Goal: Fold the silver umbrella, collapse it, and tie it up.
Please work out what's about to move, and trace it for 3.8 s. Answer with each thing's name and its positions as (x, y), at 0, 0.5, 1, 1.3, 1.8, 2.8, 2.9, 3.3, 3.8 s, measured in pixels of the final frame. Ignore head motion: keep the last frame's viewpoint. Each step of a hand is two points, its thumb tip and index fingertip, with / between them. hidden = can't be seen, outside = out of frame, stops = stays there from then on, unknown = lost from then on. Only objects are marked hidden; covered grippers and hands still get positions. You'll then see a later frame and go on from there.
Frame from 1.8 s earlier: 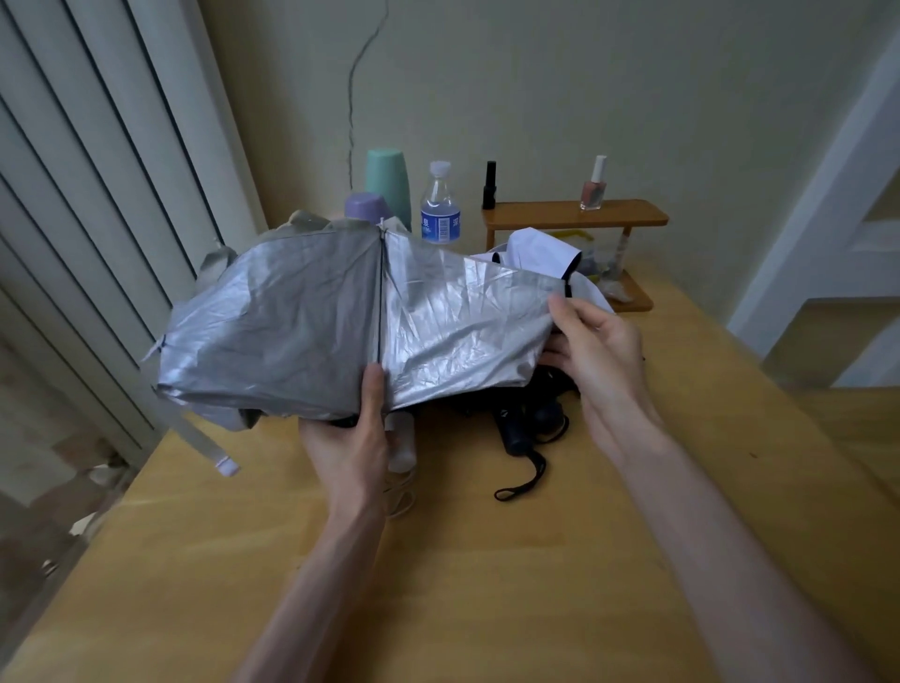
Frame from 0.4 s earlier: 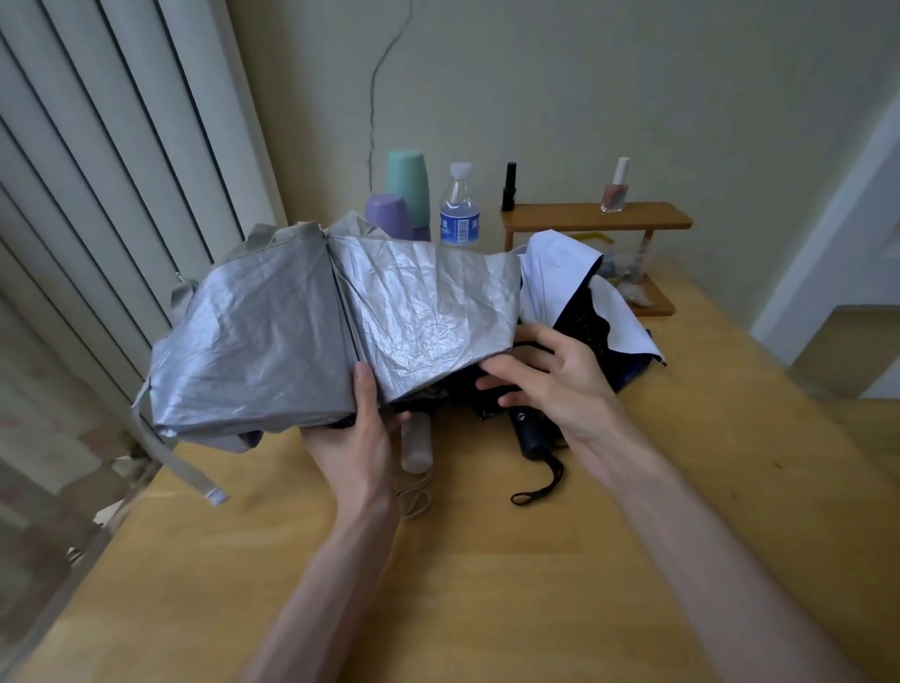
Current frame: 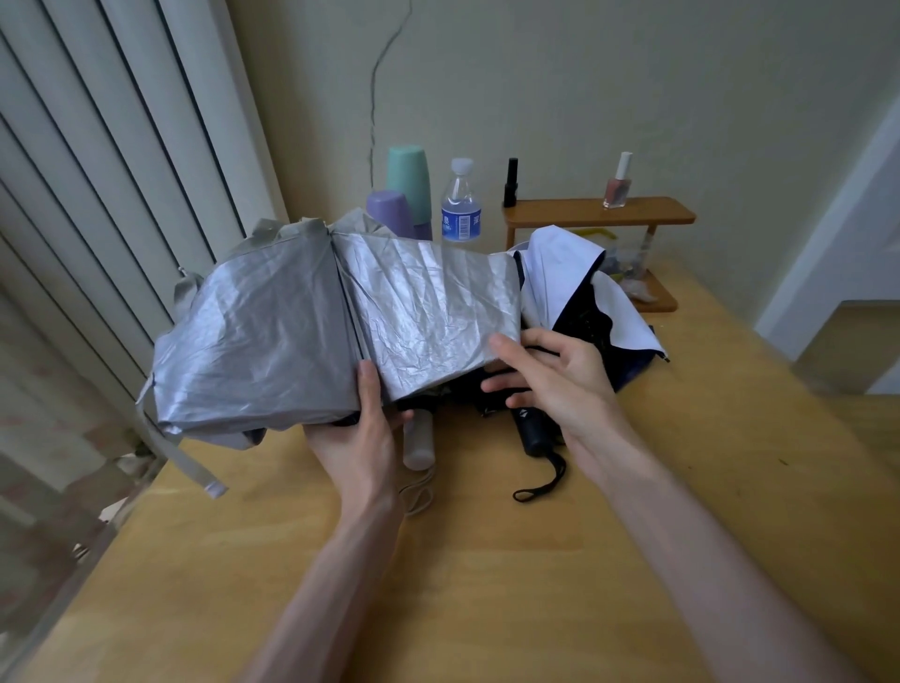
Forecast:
silver folding umbrella: (342, 324) (355, 314) (351, 318) (334, 321) (355, 316) (346, 305) (373, 311) (403, 285) (439, 292)
left hand: (368, 358)/(366, 370) (382, 355)/(379, 372) (438, 368)/(423, 382) (388, 355)/(398, 394) (421, 368)/(410, 407) (365, 348)/(393, 370) (377, 350)/(410, 369) (388, 331)/(419, 370) unknown
right hand: (494, 338)/(497, 349) (516, 316)/(502, 326) (328, 256)/(321, 263) (295, 255)/(274, 228) (239, 260)/(247, 236) (375, 230)/(416, 183) (386, 248)/(416, 207) (422, 208)/(442, 183) (438, 210)/(465, 198)

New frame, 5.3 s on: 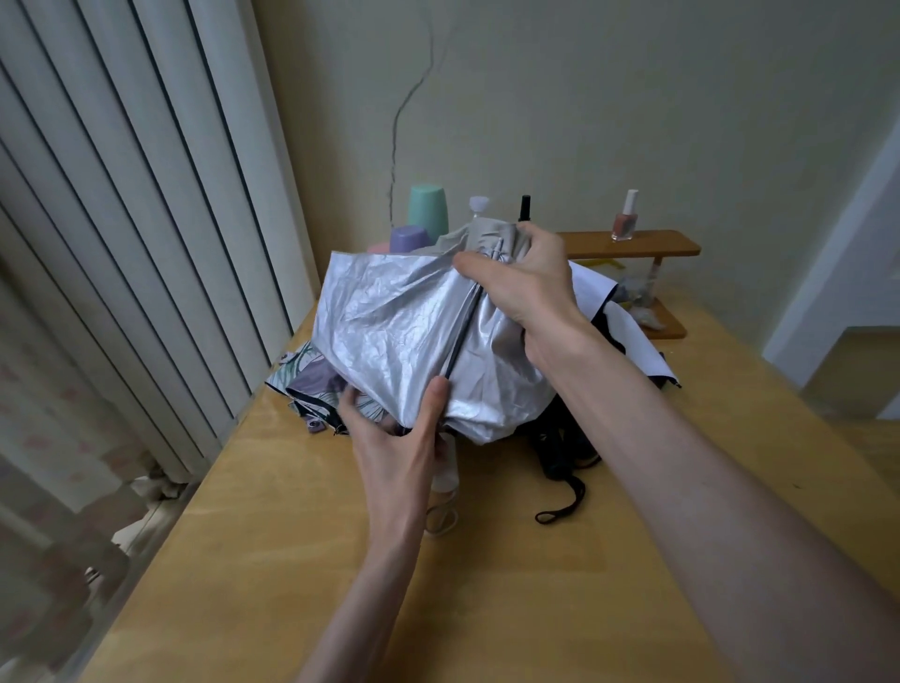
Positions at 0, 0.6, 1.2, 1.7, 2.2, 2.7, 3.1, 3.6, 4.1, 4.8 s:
silver folding umbrella: (443, 331) (448, 336) (449, 343) (460, 348) (435, 338) (406, 326) (415, 326) (418, 327) (430, 333) (418, 323)
left hand: (441, 379)/(379, 377) (434, 374)/(414, 354) (403, 386)/(420, 363) (430, 387)/(445, 424) (418, 387)/(408, 373) (388, 376)/(368, 366) (402, 381)/(380, 363) (404, 383)/(370, 362) (406, 385)/(371, 358) (397, 378)/(380, 357)
right hand: (460, 261)/(480, 248) (421, 255)/(454, 235) (499, 333)/(511, 270) (489, 335)/(492, 290) (515, 406)/(505, 373) (534, 357)/(527, 347) (569, 313)/(550, 303) (577, 288)/(546, 300) (547, 395)/(562, 401) (529, 389)/(538, 285)

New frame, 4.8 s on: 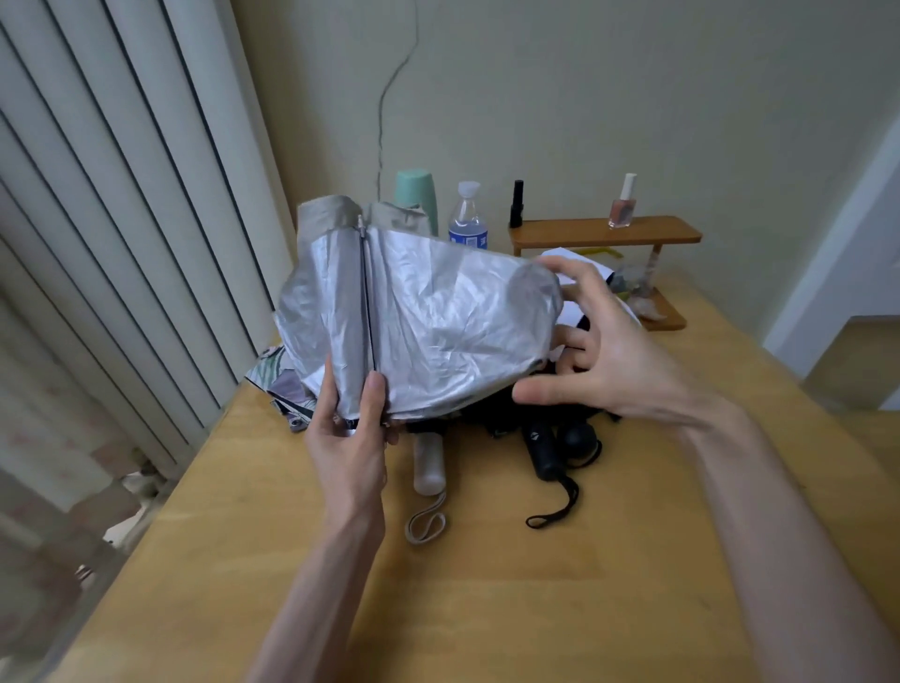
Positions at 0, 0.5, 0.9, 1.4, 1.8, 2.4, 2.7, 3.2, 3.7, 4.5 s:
silver folding umbrella: (397, 317) (364, 320) (362, 321) (356, 323) (360, 324) (346, 325) (346, 321) (379, 319) (396, 323) (355, 324)
left hand: (376, 376)/(359, 353) (362, 380)/(308, 361) (368, 382)/(308, 363) (359, 382)/(300, 366) (367, 385)/(308, 368) (351, 380)/(302, 369) (347, 374)/(295, 368) (386, 381)/(326, 358) (394, 379)/(330, 352) (355, 382)/(290, 366)
right hand: (515, 388)/(526, 275) (463, 412)/(519, 266) (447, 372)/(515, 286) (501, 355)/(506, 339) (482, 355)/(504, 337) (466, 369)/(466, 352) (494, 364)/(493, 358) (514, 320)/(511, 314) (546, 292)/(528, 294) (486, 360)/(486, 344)

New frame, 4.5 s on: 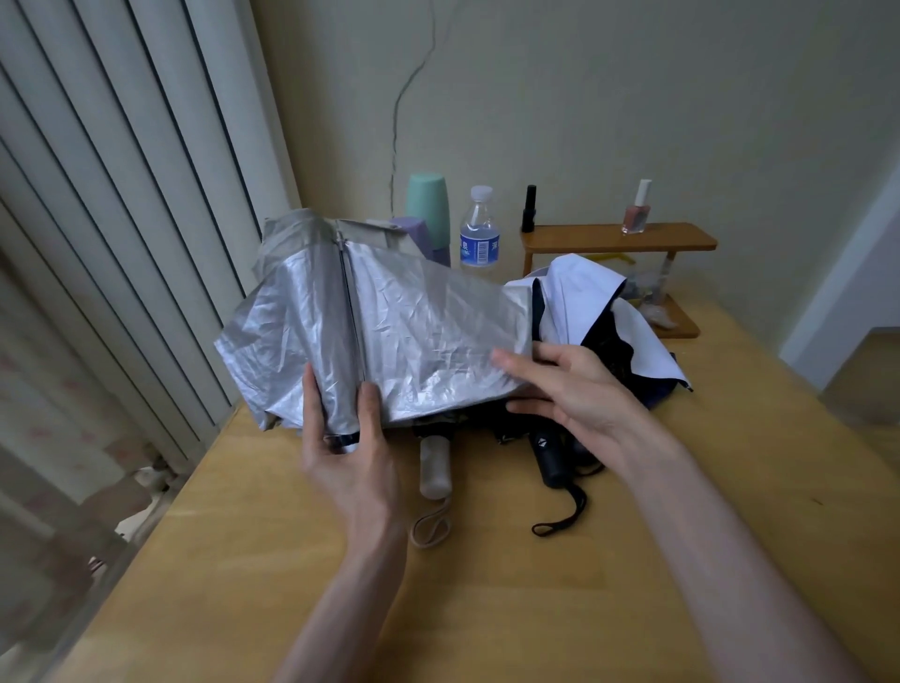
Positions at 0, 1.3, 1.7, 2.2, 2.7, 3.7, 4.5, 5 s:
silver folding umbrella: (366, 327) (344, 325) (348, 321) (343, 323) (341, 322) (341, 322) (393, 321) (396, 327)
left hand: (364, 384)/(301, 367) (355, 384)/(290, 368) (356, 384)/(290, 369) (350, 383)/(282, 370) (354, 384)/(286, 367) (350, 379)/(280, 364) (388, 385)/(320, 352) (441, 387)/(352, 339)
right hand: (495, 365)/(496, 350) (504, 333)/(487, 342) (520, 330)/(512, 337) (499, 343)/(499, 349) (485, 374)/(501, 339) (503, 358)/(505, 352) (532, 317)/(520, 323) (376, 237)/(375, 261)

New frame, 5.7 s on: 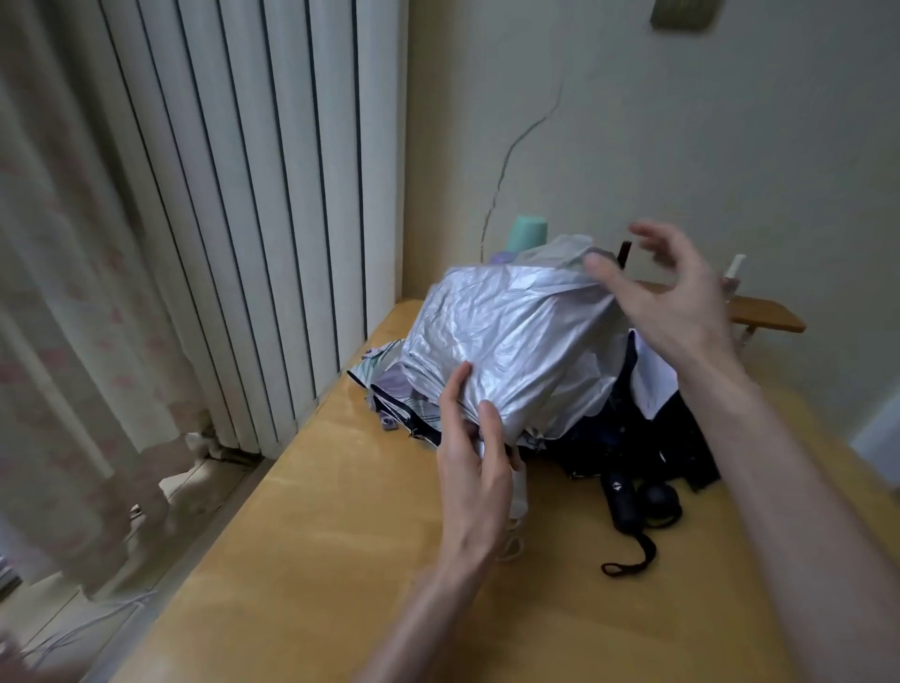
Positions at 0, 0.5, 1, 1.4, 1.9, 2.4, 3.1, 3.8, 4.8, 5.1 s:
silver folding umbrella: (513, 345) (544, 348) (544, 345) (575, 359) (565, 370) (548, 350) (514, 339) (528, 343) (519, 342) (517, 340)
left hand: (485, 401)/(470, 362) (505, 401)/(477, 366) (502, 413)/(467, 371) (527, 414)/(509, 389) (527, 412)/(481, 403) (499, 398)/(477, 452) (498, 402)/(483, 423) (500, 402)/(490, 422) (494, 402)/(443, 360) (475, 393)/(444, 355)
right hand: (588, 256)/(616, 235) (573, 283)/(586, 273) (532, 246)/(580, 228) (551, 262)/(573, 270) (548, 260)/(579, 277) (517, 232)/(537, 226) (576, 385)/(593, 398) (662, 363)/(655, 367) (668, 394)/(663, 388) (657, 421)/(649, 426)

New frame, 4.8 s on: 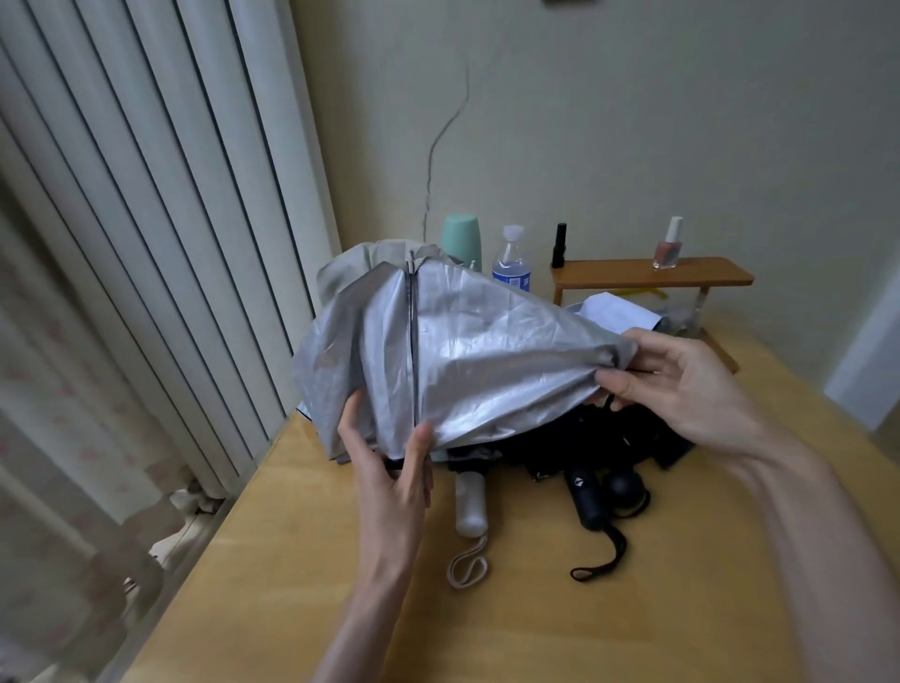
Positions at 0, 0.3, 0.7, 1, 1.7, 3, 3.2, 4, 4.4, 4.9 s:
silver folding umbrella: (439, 355) (437, 353) (429, 352) (407, 349) (420, 349) (439, 354) (452, 358) (448, 358) (424, 352) (418, 350)
left hand: (423, 423)/(368, 386) (403, 417)/(369, 380) (390, 413)/(365, 383) (388, 414)/(348, 389) (412, 417)/(360, 396) (428, 425)/(373, 398) (440, 431)/(386, 400) (428, 421)/(358, 385) (411, 418)/(335, 388) (411, 418)/(340, 390)
right hand: (598, 382)/(596, 376) (591, 414)/(588, 418) (563, 415)/(558, 415) (517, 408)/(540, 332) (570, 399)/(584, 395) (617, 343)/(588, 357) (617, 351)/(612, 351) (642, 349)/(606, 358) (596, 374)/(583, 371) (563, 388)/(561, 374)

